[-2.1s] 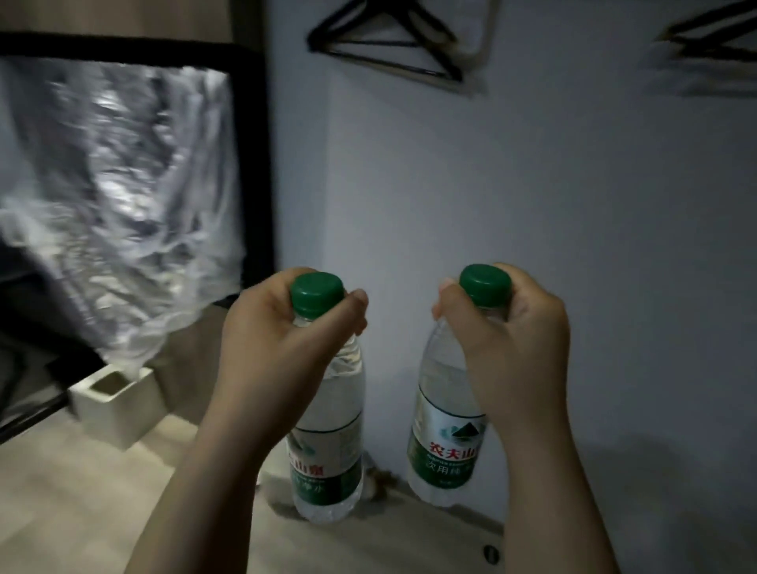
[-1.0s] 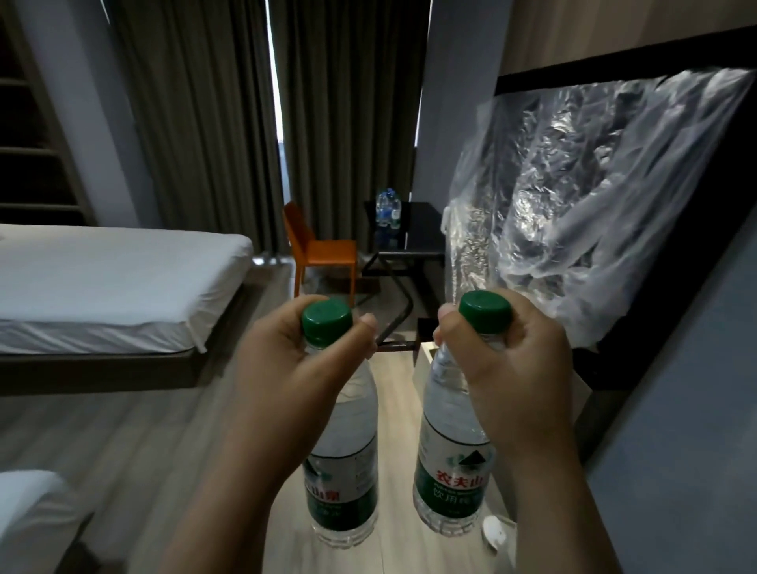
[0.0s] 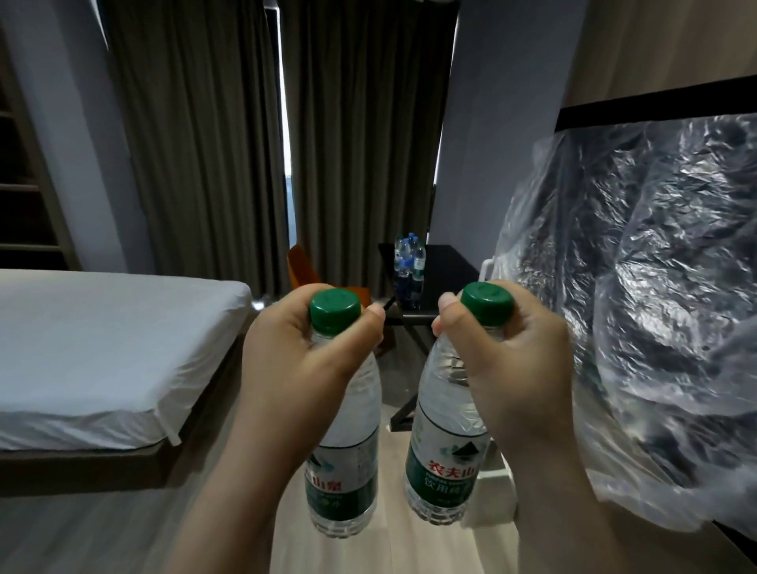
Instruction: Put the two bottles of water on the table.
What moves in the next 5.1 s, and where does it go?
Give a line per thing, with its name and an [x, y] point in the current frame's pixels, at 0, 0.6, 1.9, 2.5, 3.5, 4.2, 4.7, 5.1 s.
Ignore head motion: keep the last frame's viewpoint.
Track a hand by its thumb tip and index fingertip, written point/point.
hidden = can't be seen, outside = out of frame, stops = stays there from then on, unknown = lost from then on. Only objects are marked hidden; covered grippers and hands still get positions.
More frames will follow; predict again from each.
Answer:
green-capped water bottle: [344, 426] [392, 276] [396, 216] [389, 218] [404, 246] [410, 258] stops
green-capped water bottle: [452, 414] [445, 274] [423, 216] [412, 217] [423, 241] [425, 249] stops
left hand: [383, 306]/[371, 328] [406, 218]/[402, 232] [403, 189]/[398, 198] [397, 196]/[393, 203] [412, 237]/[412, 236] [416, 249]/[416, 249] stops
right hand: [443, 296]/[446, 322] [439, 218]/[440, 232] [423, 191]/[423, 197] [411, 199]/[412, 202] [422, 233]/[424, 233] [425, 243]/[428, 243] stops

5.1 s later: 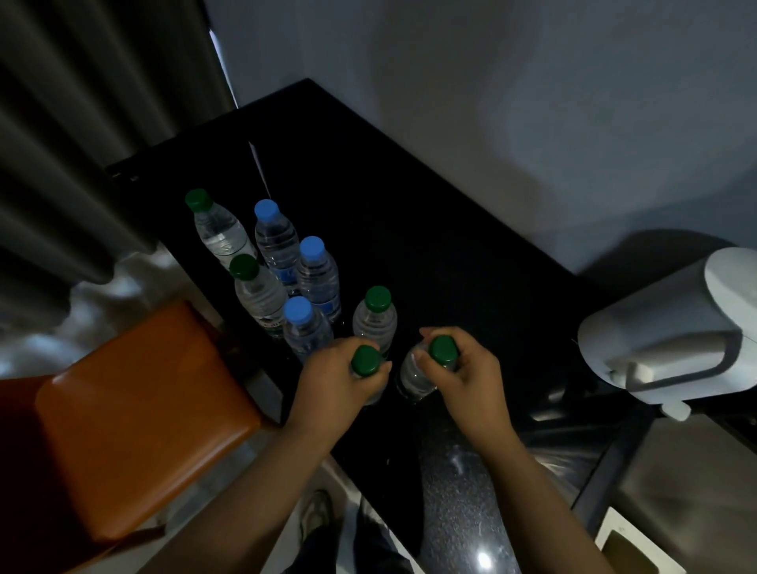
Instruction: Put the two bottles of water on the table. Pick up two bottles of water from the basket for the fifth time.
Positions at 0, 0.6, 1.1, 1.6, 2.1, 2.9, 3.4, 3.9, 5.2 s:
left hand: [387, 364]/[377, 351] [388, 364]/[378, 356] [398, 372]/[397, 339] [437, 551]/[453, 503] outside unknown
right hand: [417, 353]/[421, 336] [424, 374]/[446, 326] [467, 448]/[475, 422] outside/[521, 567] outside unknown

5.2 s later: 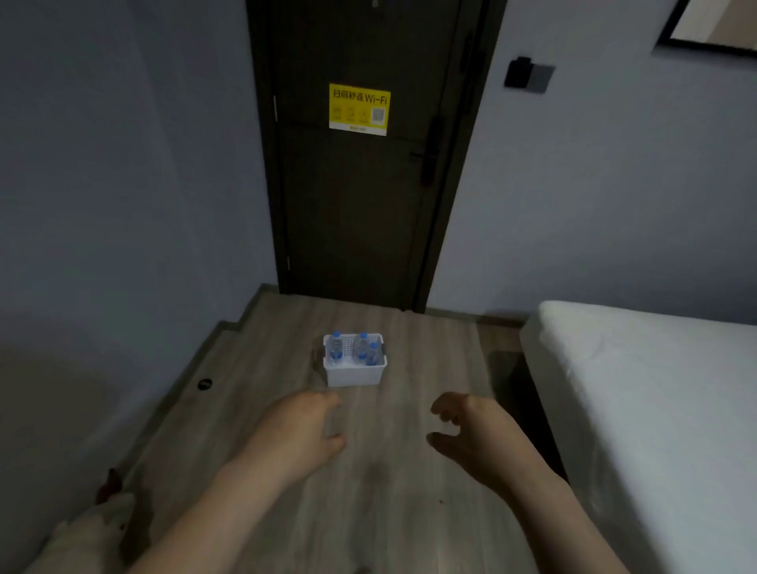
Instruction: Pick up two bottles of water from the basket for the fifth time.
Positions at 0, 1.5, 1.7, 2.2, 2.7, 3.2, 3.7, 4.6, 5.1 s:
blue-capped water bottle: [336, 348] [336, 348] [336, 348] [336, 348] [336, 348] [336, 348] [336, 348] [337, 344] [342, 321]
blue-capped water bottle: [361, 347] [361, 347] [361, 347] [361, 347] [361, 347] [361, 347] [361, 347] [359, 341] [360, 316]
left hand: [353, 428]/[348, 395] [337, 238]/[335, 238] [344, 235]/[341, 234] [345, 255]/[341, 254] [339, 310]/[336, 309] [336, 331]/[331, 322] [342, 339]/[338, 330] [342, 332]/[340, 329] [345, 305]/[344, 304]
right hand: [425, 434]/[427, 403] [376, 248]/[378, 245] [382, 242]/[383, 240] [378, 255]/[379, 253] [364, 307]/[365, 304] [360, 330]/[361, 324] [360, 338]/[363, 327] [358, 333]/[359, 327] [359, 303]/[358, 302]

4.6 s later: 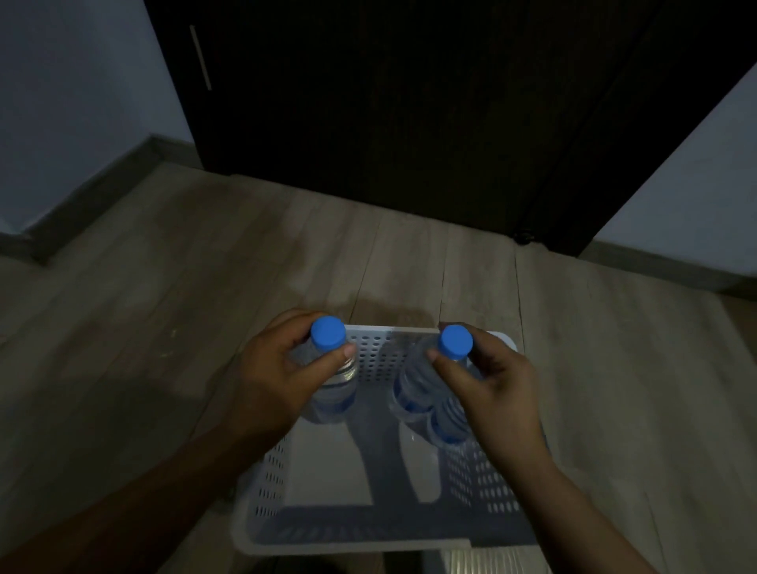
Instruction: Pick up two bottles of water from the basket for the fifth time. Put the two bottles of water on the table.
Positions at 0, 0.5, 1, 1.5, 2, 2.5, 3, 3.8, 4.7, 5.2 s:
blue-capped water bottle: [330, 374] [355, 283] outside hidden hidden hidden hidden hidden hidden hidden
blue-capped water bottle: [426, 376] [475, 267] outside hidden hidden hidden hidden hidden hidden hidden
left hand: [348, 349]/[344, 328] [385, 184]/[372, 177] outside unknown
right hand: [432, 356]/[439, 327] [511, 175]/[500, 172] unknown

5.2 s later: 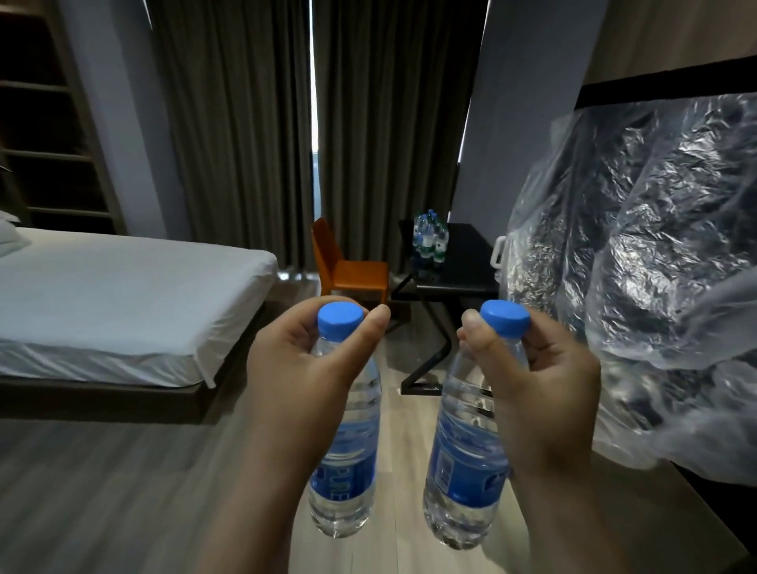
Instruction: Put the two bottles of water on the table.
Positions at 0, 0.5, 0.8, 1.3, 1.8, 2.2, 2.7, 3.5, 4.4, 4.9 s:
blue-capped water bottle: [347, 428] [394, 284] [406, 254] [378, 219] [385, 210] [401, 204] [399, 206] [410, 220] [430, 231] [431, 232]
blue-capped water bottle: [473, 432] [453, 283] [450, 253] [413, 224] [414, 213] [427, 204] [421, 207] [429, 224] [438, 227] [437, 230]
left hand: [384, 314]/[377, 322] [413, 226]/[407, 240] [418, 208]/[414, 223] [390, 188]/[386, 199] [395, 186]/[392, 194] [410, 184]/[406, 192] [410, 193]/[406, 198] [420, 215]/[416, 217] [437, 229]/[436, 229] [438, 229]/[436, 230]
right hand: [475, 317]/[473, 319] [451, 228]/[451, 232] [448, 211]/[448, 215] [414, 195]/[415, 195] [415, 192]/[417, 192] [427, 191]/[429, 189] [422, 199]/[425, 196] [429, 223]/[431, 218] [438, 228]/[443, 221] [438, 231]/[443, 226]

